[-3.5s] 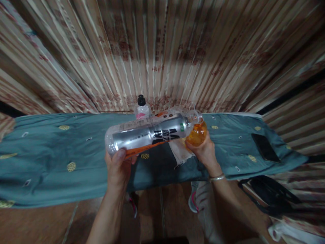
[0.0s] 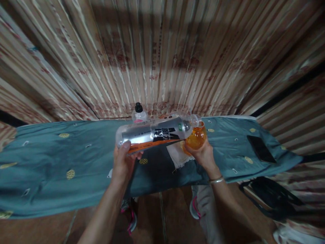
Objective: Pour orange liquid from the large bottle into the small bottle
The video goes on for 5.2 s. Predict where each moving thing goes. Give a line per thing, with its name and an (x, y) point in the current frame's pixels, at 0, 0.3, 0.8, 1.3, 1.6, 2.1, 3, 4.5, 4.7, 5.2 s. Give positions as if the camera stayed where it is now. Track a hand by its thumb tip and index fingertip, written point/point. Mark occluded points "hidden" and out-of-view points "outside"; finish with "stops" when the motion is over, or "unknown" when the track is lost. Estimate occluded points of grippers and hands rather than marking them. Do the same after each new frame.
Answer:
left hand: (131, 140)/(131, 132) (130, 143)/(130, 135) (128, 147)/(124, 138) (128, 146)/(123, 136) (129, 146)/(124, 136) (130, 145)/(125, 134) (132, 145)/(126, 133) (132, 143)/(127, 135) (132, 143)/(128, 136) (132, 144)/(128, 138)

